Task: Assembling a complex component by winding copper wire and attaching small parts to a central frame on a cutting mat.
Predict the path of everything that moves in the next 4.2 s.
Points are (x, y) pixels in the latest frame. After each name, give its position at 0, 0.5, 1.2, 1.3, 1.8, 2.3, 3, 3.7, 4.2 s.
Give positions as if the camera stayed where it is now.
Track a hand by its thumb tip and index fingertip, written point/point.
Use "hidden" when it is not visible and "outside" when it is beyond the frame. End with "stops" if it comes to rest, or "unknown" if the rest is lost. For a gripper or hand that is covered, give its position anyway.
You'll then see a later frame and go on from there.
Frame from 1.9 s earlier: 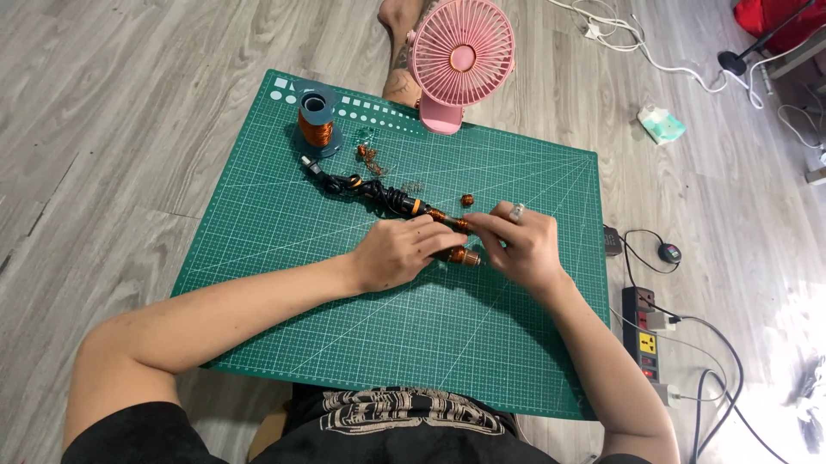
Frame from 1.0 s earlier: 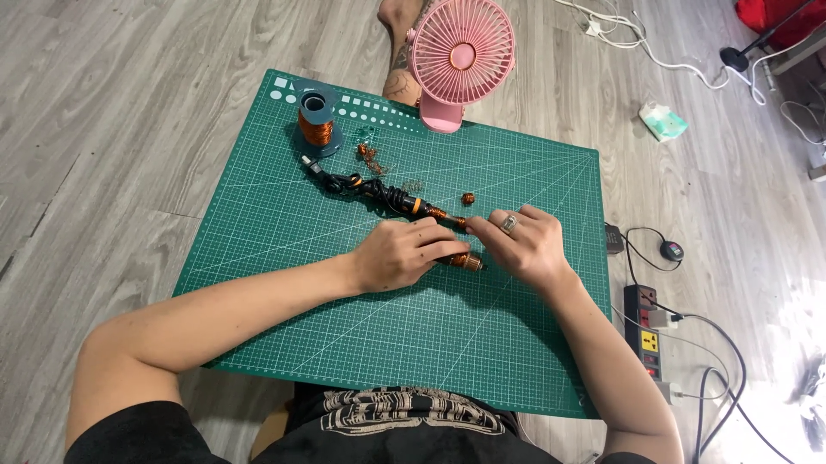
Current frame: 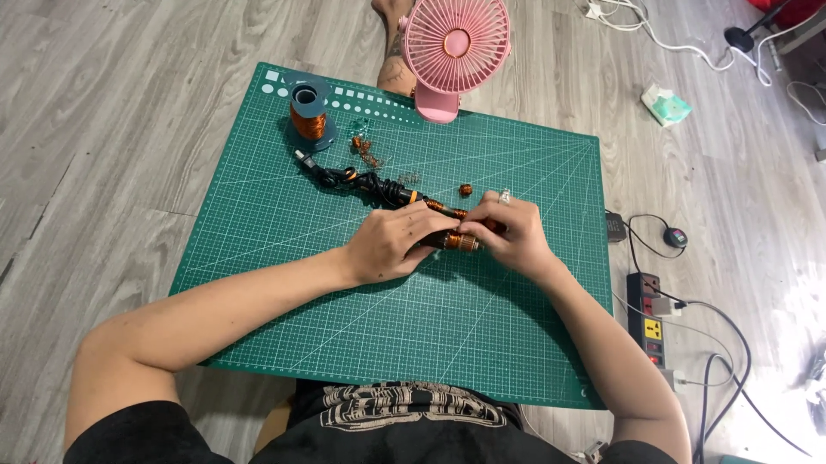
motor armature with copper windings: (447, 240) (432, 209) (448, 239) (447, 238) (439, 221) (450, 244) (452, 250) (443, 240) (445, 250)
left hand: (440, 237)/(454, 224) (433, 217)/(446, 192) (446, 240)/(461, 230) (443, 238)/(459, 229) (437, 224)/(449, 210) (446, 243)/(460, 233) (444, 246)/(457, 235) (443, 242)/(452, 234) (444, 251)/(457, 238)
right hand: (460, 226)/(464, 227) (449, 237)/(450, 237) (468, 216)/(459, 217) (465, 218)/(456, 218) (457, 234)/(454, 237) (465, 215)/(460, 216) (482, 218)/(474, 218) (458, 237)/(461, 239) (461, 228)/(460, 236)

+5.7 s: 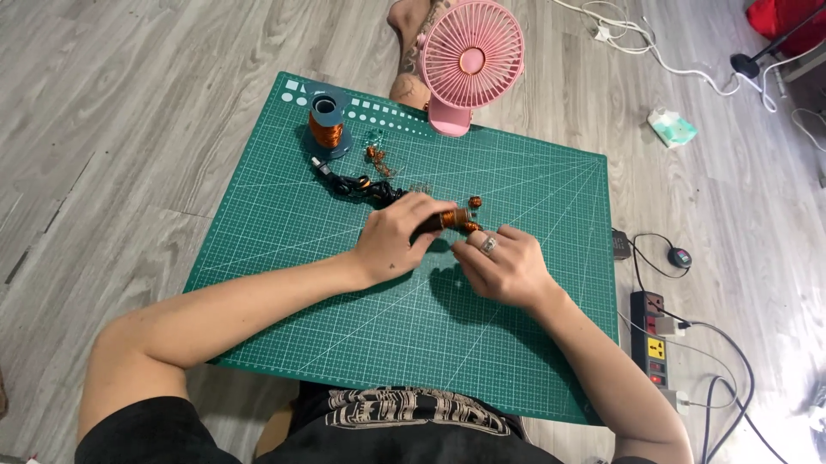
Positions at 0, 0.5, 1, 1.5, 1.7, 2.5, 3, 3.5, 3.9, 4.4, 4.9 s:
motor armature with copper windings: (441, 220) (455, 252) (448, 237) (456, 260) (445, 228) (443, 219) (444, 249) (451, 245) (444, 222) (455, 254) (440, 212)
small copper wire coil: hidden hidden hidden (483, 230) (480, 232) (472, 241) (477, 230) (482, 220) (465, 253) (482, 222) (467, 244)
left hand: (440, 228)/(454, 203) (451, 251)/(463, 240) (445, 239)/(459, 227) (452, 259)/(468, 253) (450, 239)/(462, 215) (449, 227)/(458, 203) (449, 254)/(462, 236) (454, 257)/(469, 234) (446, 235)/(458, 207) (450, 258)/(465, 237) (443, 225)/(449, 201)
right hand: (461, 247)/(458, 248) (473, 227)/(472, 232) (469, 241)/(471, 246) (464, 234)/(468, 230) (470, 228)/(461, 232) (456, 246)/(457, 232) (464, 248)/(460, 247) (473, 224)/(468, 214) (458, 259)/(453, 249) (473, 229)/(476, 216) (461, 250)/(458, 239)

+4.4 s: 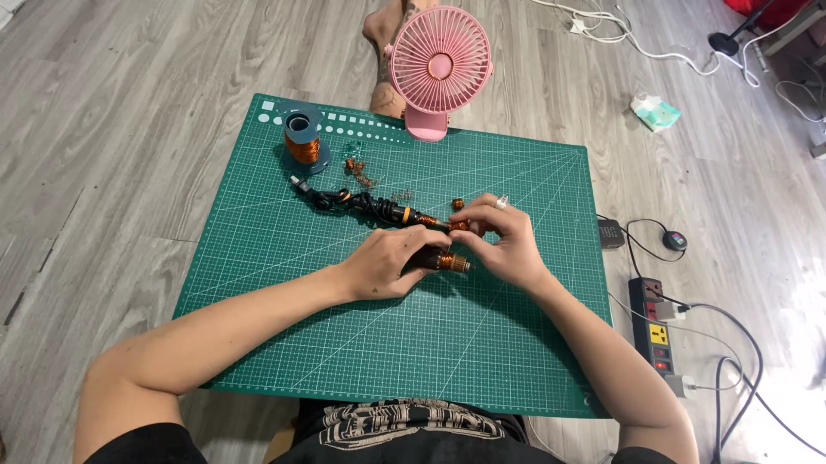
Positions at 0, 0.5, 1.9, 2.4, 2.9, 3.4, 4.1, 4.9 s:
motor armature with copper windings: (438, 259) (418, 218) (439, 269) (414, 217) (435, 257) (432, 248) (425, 225) (414, 214)
small copper wire coil: (461, 226) (447, 248) hidden hidden hidden hidden (457, 242) (455, 254)
left hand: (433, 263)/(445, 241) (422, 231)/(426, 208) (436, 271)/(448, 251) (422, 228)/(423, 203) (431, 260)/(441, 243) (436, 260)/(447, 237) (428, 237)/(437, 214) (418, 221)/(428, 203)
right hand: (452, 233)/(453, 220) (442, 255)/(437, 243) (459, 219)/(453, 216) (454, 260)/(444, 256) (462, 229)/(457, 226) (455, 242)/(451, 240) (446, 250)/(444, 238) (447, 254)/(441, 253)

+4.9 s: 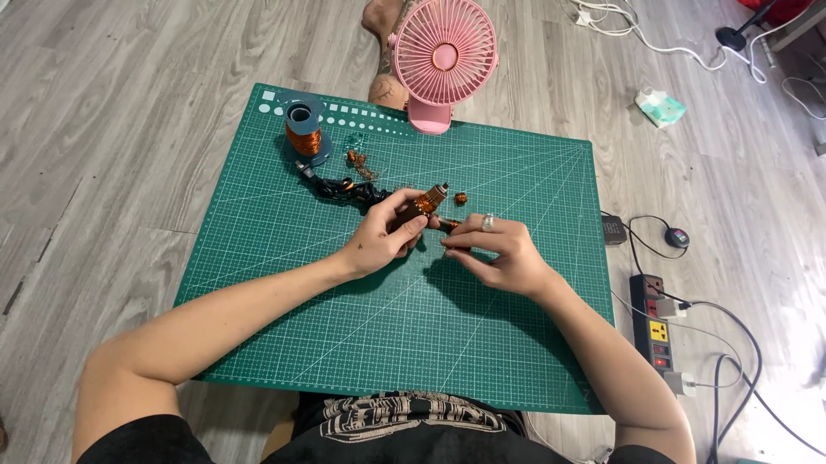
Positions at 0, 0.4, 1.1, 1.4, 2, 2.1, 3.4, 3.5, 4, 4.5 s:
motor armature with copper windings: (418, 208) (415, 205) (407, 198) (407, 198) (406, 197) (403, 195) (446, 258) (446, 260) (444, 259) (419, 214)
small copper wire coil: (460, 249) (466, 238) (476, 222) (478, 217) (466, 240) (458, 251) (477, 230) (478, 227) (472, 233) (444, 247)
left hand: (422, 214)/(433, 196) (419, 212)/(428, 193) (412, 203)/(420, 186) (412, 203)/(421, 186) (410, 203)/(417, 184) (407, 202)/(414, 183) (444, 264)/(458, 248) (445, 265)/(457, 250) (443, 268)/(454, 250) (430, 225)/(430, 197)
right hand: (451, 249)/(445, 247) (478, 212)/(471, 196) (468, 239)/(466, 199) (473, 229)/(470, 201) (461, 252)/(452, 223) (454, 265)/(450, 223) (476, 239)/(465, 235) (475, 235)/(464, 227) (472, 236)/(465, 227) (446, 252)/(439, 242)

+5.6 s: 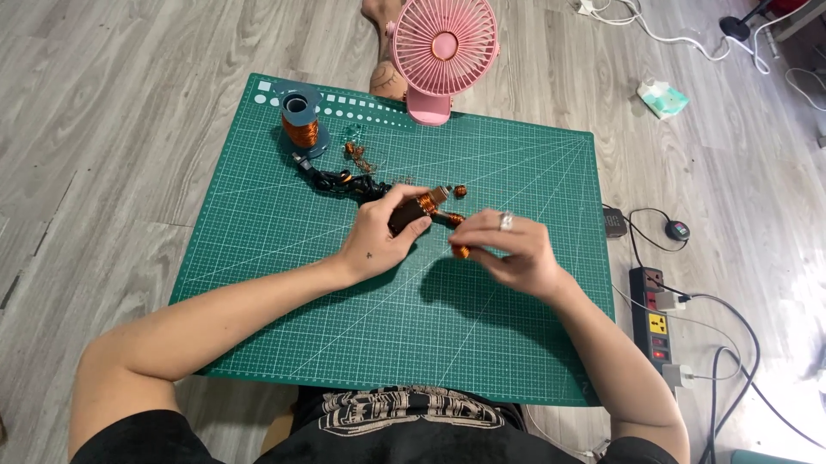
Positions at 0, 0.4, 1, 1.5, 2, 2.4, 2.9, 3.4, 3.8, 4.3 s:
motor armature with copper windings: (418, 208) (443, 253) (443, 250) (442, 247) (440, 244) (440, 244) (430, 227) (417, 205) (420, 208) (423, 210)
small copper wire coil: (461, 251) (483, 214) (491, 201) (488, 200) (477, 204) (473, 208) (473, 226) (467, 226) (478, 223) (497, 193)
left hand: (429, 220)/(430, 194) (442, 260)/(456, 240) (441, 259)/(461, 245) (439, 255)/(461, 242) (439, 253)/(457, 239) (440, 251)/(457, 238) (437, 239)/(449, 214) (423, 210)/(435, 185) (420, 212)/(435, 190) (420, 214)/(436, 194)
right hand: (463, 247)/(452, 242) (474, 223)/(473, 210) (486, 210)/(484, 191) (487, 208)/(491, 191) (481, 216)/(483, 195) (477, 215)/(467, 198) (474, 222)/(467, 223) (471, 227)/(465, 219) (478, 223)/(477, 216) (500, 192)/(496, 182)

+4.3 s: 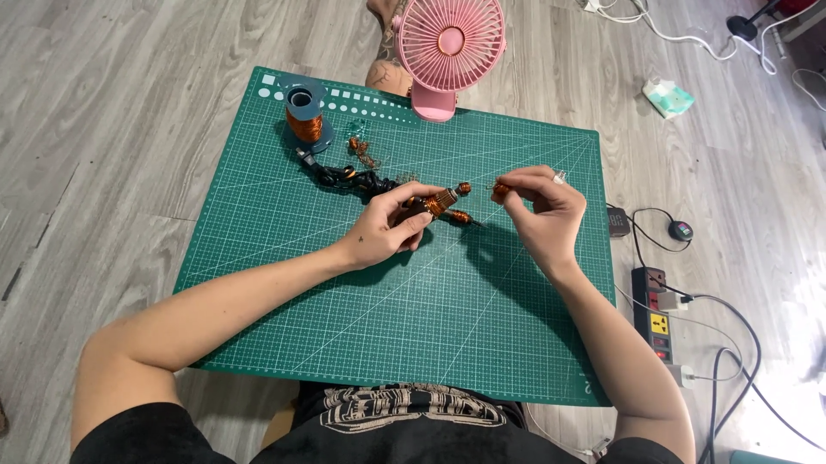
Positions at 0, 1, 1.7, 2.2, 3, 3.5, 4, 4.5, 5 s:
small copper wire coil: (501, 191) (496, 205) (458, 232) (456, 223) (458, 233) hidden hidden hidden (476, 220)
left hand: (424, 212)/(440, 192) (432, 225)/(451, 207) (437, 238)/(437, 200) (437, 235)/(437, 198) (437, 233)/(439, 198) (436, 228)/(436, 193) (434, 228)/(436, 191) (437, 229)/(437, 190) (439, 235)/(439, 195)
right hand: (505, 190)/(500, 180) (486, 202)/(477, 200) (467, 231)/(454, 222) (464, 227)/(459, 215) (461, 228)/(464, 211) (464, 220)/(470, 200) (453, 237)/(457, 221) (452, 233)/(461, 224) (457, 219)/(464, 214)

